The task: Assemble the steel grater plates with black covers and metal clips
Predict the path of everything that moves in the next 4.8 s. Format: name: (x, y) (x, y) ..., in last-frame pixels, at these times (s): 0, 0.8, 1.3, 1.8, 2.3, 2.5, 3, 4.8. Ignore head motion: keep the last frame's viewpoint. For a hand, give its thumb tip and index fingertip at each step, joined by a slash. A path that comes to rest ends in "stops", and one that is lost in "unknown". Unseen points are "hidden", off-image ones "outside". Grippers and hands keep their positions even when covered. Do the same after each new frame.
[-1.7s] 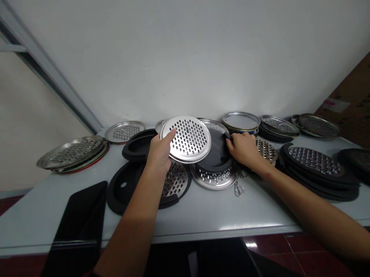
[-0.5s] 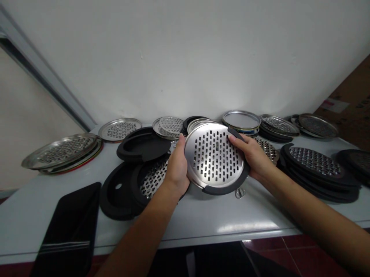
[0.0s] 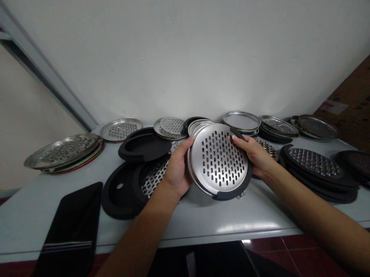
perforated steel grater plate: (219, 158) (218, 165) (208, 151) (214, 161) (217, 161) (219, 160) (217, 159) hidden
black round cover: (223, 163) (222, 169) (213, 152) (218, 162) (220, 161) (223, 159) (222, 158) hidden
left hand: (193, 136)/(206, 137) (197, 138)/(201, 148) (177, 133)/(180, 140) (181, 132)/(193, 136) (188, 136)/(198, 139) (195, 136)/(202, 138) (208, 147)/(203, 142) (196, 163)/(196, 160)
right hand: (229, 138)/(226, 140) (230, 135)/(229, 140) (238, 133)/(218, 135) (236, 136)/(222, 139) (232, 140)/(228, 142) (233, 139)/(229, 140) (229, 145)/(224, 139) (319, 124)/(323, 119)

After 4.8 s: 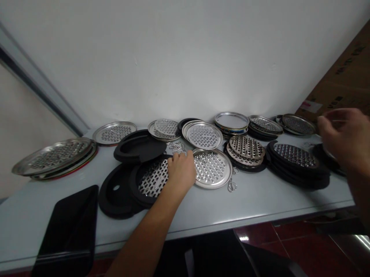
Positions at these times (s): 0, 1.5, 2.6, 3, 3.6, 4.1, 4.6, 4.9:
perforated steel grater plate: (204, 136) (208, 136) (207, 136) (197, 141) (193, 160) (197, 173) (204, 181) (197, 188)
flat perforated steel disc: (205, 136) (207, 136) (207, 136) (198, 141) (193, 159) (203, 165) (221, 134) (229, 125)
left hand: (190, 162)/(191, 159) (164, 205)/(175, 190) (197, 177)/(191, 157) (193, 142)/(194, 140) (187, 169)/(180, 154) (181, 181)/(175, 168) (183, 187)/(178, 175) (173, 193)/(177, 182)
right hand: (296, 122)/(300, 118) (206, 151)/(203, 140) (208, 146)/(209, 146) (200, 158)/(196, 157) (200, 160)/(199, 139) (204, 151)/(213, 146) (228, 121)/(228, 124) (237, 116)/(235, 118)

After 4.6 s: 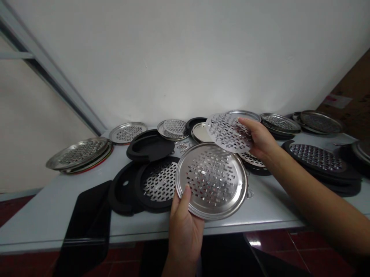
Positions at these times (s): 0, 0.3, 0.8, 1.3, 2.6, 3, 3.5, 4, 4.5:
perforated steel grater plate: (212, 181) (204, 187) (169, 166) (176, 171) (159, 166) (148, 152) (203, 162) (205, 163) (215, 158)
flat perforated steel disc: (230, 133) (238, 123) (235, 122) (211, 133) (205, 136) (199, 151) hidden hidden hidden
plain round steel tray: (205, 133) (205, 133) (205, 133) (205, 133) (206, 137) (201, 153) (207, 166) (206, 171) (212, 162)
left hand: (190, 186)/(185, 174) (180, 191)/(185, 180) (148, 165)/(154, 149) (156, 168)/(161, 154) (141, 171)/(137, 153) (145, 177)/(130, 153) (219, 191)/(214, 161) (183, 159)/(182, 151) (186, 160)/(193, 153)
right hand: (237, 119)/(237, 122) (247, 114)/(245, 115) (247, 118)/(245, 117) (221, 128)/(220, 130) (213, 147)/(212, 147) (219, 167)/(219, 168) (225, 177)/(220, 175) (230, 174)/(221, 175) (234, 144)/(224, 145)

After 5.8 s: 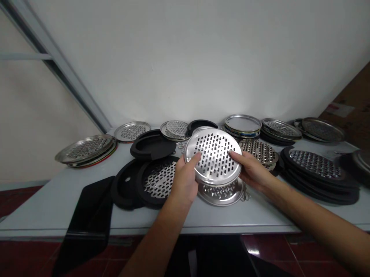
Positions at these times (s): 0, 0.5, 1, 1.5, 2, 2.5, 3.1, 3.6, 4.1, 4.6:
perforated steel grater plate: (213, 155) (221, 149) (224, 150) (217, 158) (222, 159) hidden hidden hidden hidden hidden
plain round steel tray: (213, 160) (220, 154) (223, 155) (217, 163) hidden hidden hidden hidden hidden hidden
black round cover: (153, 146) (156, 154) (159, 161) (205, 159) (217, 159) (215, 179) (205, 191) (207, 180) (207, 181) (204, 178)
small metal ring clip: (245, 196) (245, 196) (245, 196) (245, 196) (245, 196) (245, 196) (245, 196) (245, 190) (241, 162) (226, 154)
right hand: (227, 153)/(222, 153) (233, 146)/(229, 144) (237, 144)/(230, 144) (231, 150)/(231, 148) (235, 147)/(233, 144) (234, 187)/(221, 182) (250, 198)/(248, 187) (249, 194)/(251, 198) (243, 152)/(244, 162) (227, 160)/(221, 151)

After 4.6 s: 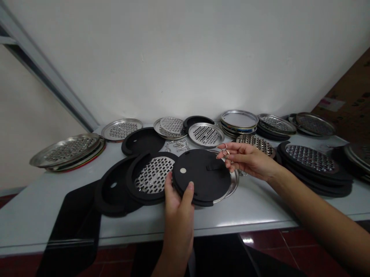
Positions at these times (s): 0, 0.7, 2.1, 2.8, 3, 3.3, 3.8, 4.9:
small metal ring clip: (225, 152) (221, 172) (221, 160) (225, 155) (225, 154) (227, 159) (224, 156) (221, 156)
left hand: (190, 180)/(171, 169) (209, 177)/(205, 163) (217, 157)/(214, 162) (224, 158)/(222, 162) (224, 156)/(225, 164) (223, 163)/(227, 164) (224, 152)/(221, 166) (220, 152)/(217, 166)
right hand: (227, 158)/(220, 149) (222, 168)/(220, 165) (220, 166)/(215, 161) (224, 161)/(226, 165) (225, 158)/(229, 167) (230, 160)/(234, 173) (226, 160)/(224, 167) (224, 161)/(224, 166)

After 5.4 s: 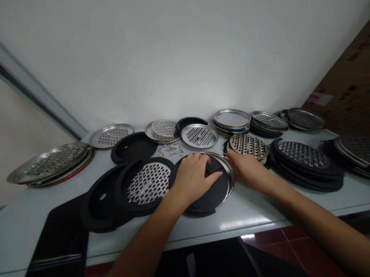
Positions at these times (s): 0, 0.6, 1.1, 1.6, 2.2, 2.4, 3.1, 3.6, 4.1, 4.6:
black round cover: (199, 185) (209, 187) (212, 224) (212, 229) (214, 225) (214, 225) (215, 227) (214, 229) stops
shiny steel grater plate: (215, 175) (208, 170) (203, 165) (196, 160) stops
left hand: (218, 171)/(210, 166) (210, 161)/(202, 164) (196, 181)/(193, 190) (208, 187)/(203, 192) (201, 177)/(204, 180) (202, 176)/(204, 179) (201, 180)/(203, 185) (202, 180)/(205, 188) (204, 182)/(206, 189) (204, 182)/(208, 185)
right hand: (227, 159)/(228, 162) (233, 150)/(235, 162) (223, 173)/(228, 186) (210, 166)/(214, 176) (211, 181)/(211, 181) (213, 181)/(211, 179) (219, 183)/(216, 186) (220, 184)/(219, 188) (221, 185)/(222, 190) (222, 185)/(223, 190)

